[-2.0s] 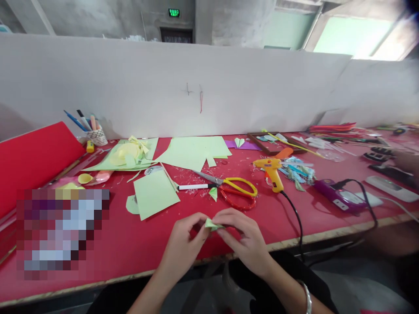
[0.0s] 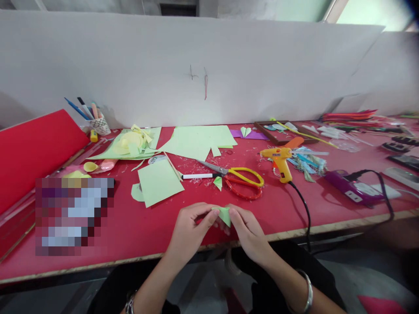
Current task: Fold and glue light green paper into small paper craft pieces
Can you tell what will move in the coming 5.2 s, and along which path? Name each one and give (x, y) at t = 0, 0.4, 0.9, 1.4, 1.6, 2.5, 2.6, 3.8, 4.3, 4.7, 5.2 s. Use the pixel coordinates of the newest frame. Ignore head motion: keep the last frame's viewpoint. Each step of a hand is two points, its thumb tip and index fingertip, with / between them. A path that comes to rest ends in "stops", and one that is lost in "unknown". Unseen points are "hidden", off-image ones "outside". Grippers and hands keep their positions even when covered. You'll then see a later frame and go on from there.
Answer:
folded light green paper triangle: (224, 215) (225, 217) (224, 215) (220, 212) (218, 211) (218, 210) (219, 211) (210, 224) (218, 229) (214, 225) (215, 225)
left hand: (220, 210)/(223, 223) (219, 213)/(223, 210) (218, 211)/(222, 210) (215, 207)/(221, 213) (213, 206)/(218, 209) (212, 205)/(218, 207) (212, 205)/(218, 209) (224, 221)/(213, 246) (221, 217)/(214, 244) (216, 211)/(210, 240) (216, 210)/(210, 227)
right hand: (228, 207)/(229, 229) (227, 208)/(228, 229) (227, 209)/(228, 233) (220, 218)/(222, 234) (220, 216)/(221, 234) (222, 216)/(220, 234) (223, 216)/(218, 237) (218, 232)/(221, 253) (218, 229)/(220, 252) (218, 228)/(220, 252) (218, 227)/(224, 247)

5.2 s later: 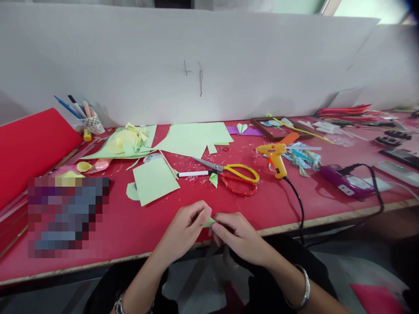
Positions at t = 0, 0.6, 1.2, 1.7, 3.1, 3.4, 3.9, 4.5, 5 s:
folded light green paper triangle: (209, 222) (190, 198) (172, 187) (187, 187) (207, 203) (204, 205) (208, 214) stops
folded light green paper triangle: (214, 180) (214, 180) (214, 180) (214, 185) (205, 185) stops
left hand: (210, 208)/(204, 224) (190, 197)/(190, 193) (166, 181)/(172, 180) (185, 191)/(183, 175) (204, 200)/(199, 192) (204, 202)/(203, 194) (209, 219)/(211, 212) (210, 217)/(209, 219) (207, 218)/(210, 213)
right hand: (212, 224)/(218, 243) (209, 218)/(206, 225) (215, 184)/(205, 169) (219, 182)/(212, 183) (210, 209)/(203, 203) (213, 212)/(207, 213) (215, 216)/(213, 219) stops

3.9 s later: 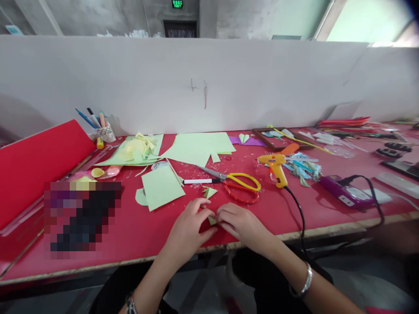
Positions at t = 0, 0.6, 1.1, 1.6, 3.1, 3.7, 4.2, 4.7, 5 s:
folded light green paper triangle: (212, 220) (214, 219) (215, 219) (211, 218) hidden (204, 217) (202, 215) stops
folded light green paper triangle: (210, 192) (210, 192) (210, 192) (210, 192) (210, 206) (210, 204) (210, 208) (210, 212) (211, 215)
left hand: (213, 224)/(216, 217) (214, 222)/(213, 225) (211, 223)/(214, 219) (207, 220)/(212, 208) (197, 203)/(197, 203) (199, 210)/(203, 213) (197, 213)/(206, 207) (204, 221)/(206, 210) (203, 217)/(205, 206)
right hand: (219, 221)/(216, 225) (221, 222)/(219, 225) (221, 222)/(219, 224) (222, 217)/(218, 214) (217, 203)/(215, 205) (216, 206)/(214, 207) (208, 219)/(208, 224) (209, 218)/(207, 221) (209, 219)/(207, 218)

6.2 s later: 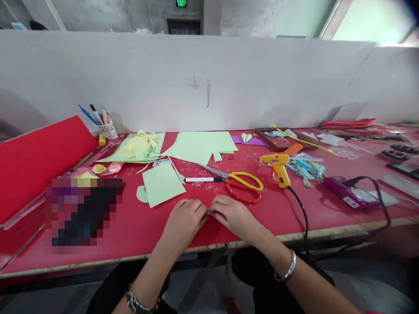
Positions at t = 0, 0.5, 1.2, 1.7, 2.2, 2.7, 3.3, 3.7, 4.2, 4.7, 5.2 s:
folded light green paper triangle: (209, 212) hidden hidden (205, 206) (198, 196) (198, 200) (197, 205) stops
yellow-handled scissors: (235, 178) (235, 178) (235, 178) (235, 178) (235, 178) (229, 177) (219, 156) (197, 150) (204, 153) stops
red beaded ring: (244, 193) (244, 193) (244, 193) (244, 193) (239, 193) (235, 192) (223, 170) (215, 165) (205, 160) stops
small light green paper sheet: (163, 184) (163, 184) (163, 184) (163, 184) (163, 184) (163, 184) (163, 184) (163, 184) (158, 175) (131, 163) (127, 169)
left hand: (204, 215)/(203, 216) (205, 214)/(204, 216) (201, 209)/(201, 214) (201, 209)/(200, 213) (190, 204)/(193, 199) (189, 207)/(193, 196) (193, 209)/(192, 194) (183, 206)/(185, 193) (153, 192)/(156, 183) (130, 185)/(126, 172) (133, 187)/(126, 172)
right hand: (213, 212)/(211, 216) (212, 214)/(210, 218) (210, 208)/(207, 211) (213, 204)/(208, 209) (235, 191)/(227, 185) (245, 188)/(234, 175) (223, 167)/(226, 163) (202, 157)/(203, 154) (198, 172)/(195, 169) (213, 187)/(207, 182) (164, 185)/(159, 188)

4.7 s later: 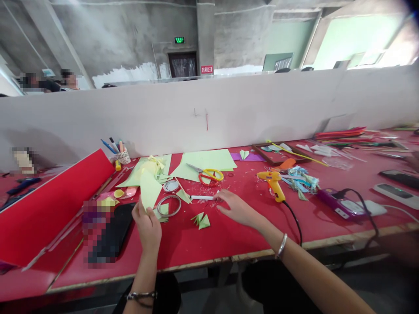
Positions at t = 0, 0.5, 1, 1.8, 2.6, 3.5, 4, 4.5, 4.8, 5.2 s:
folded light green paper triangle: (204, 222) (204, 222) (204, 222) (210, 226) hidden (215, 217) (219, 210) (216, 215) (215, 217) (216, 219)
folded light green paper triangle: (197, 219) (197, 219) (197, 219) (200, 222) (215, 215) (203, 210) (202, 211) (207, 216) (200, 214) (203, 215)
small light green paper sheet: (149, 188) (146, 193) (157, 195) (161, 204) stops
thin white tape ring: (170, 206) (167, 203) (182, 196) (201, 186) stops
left hand: (150, 208)/(146, 197) (152, 209)/(146, 197) (163, 215)/(156, 198) (203, 226)/(203, 224) (216, 216)/(215, 223) (203, 213)/(207, 207) (197, 214)/(204, 213) (203, 215)/(199, 224) (198, 212)/(196, 203) (199, 211)/(200, 209)
right hand: (217, 206)/(212, 201) (176, 205)/(171, 208) unknown

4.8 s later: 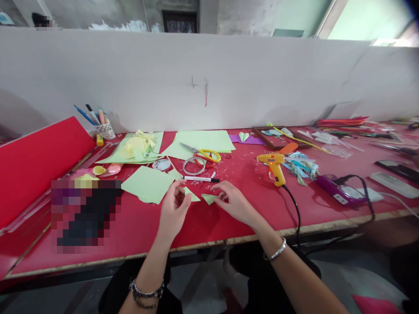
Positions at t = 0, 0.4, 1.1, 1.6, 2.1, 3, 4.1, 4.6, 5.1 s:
yellow hot glue gun: (273, 164) (273, 164) (273, 164) (272, 162) (278, 157) (239, 184) (231, 188) (237, 182) (249, 172)
left hand: (191, 193)/(188, 184) (192, 193)/(192, 190) (191, 194)/(192, 193) (190, 191)/(187, 193) (184, 190)/(181, 191) (186, 190)/(185, 191) (188, 191)/(187, 192) (187, 191)/(186, 188) (188, 191)/(187, 189)
right hand: (216, 197)/(212, 192) (224, 197)/(217, 189) (230, 190)/(225, 189) (273, 177)/(277, 171) (278, 172)/(277, 172) (229, 194)/(236, 196) (226, 197)/(238, 204) (229, 193)/(236, 197) (235, 184)/(243, 186)

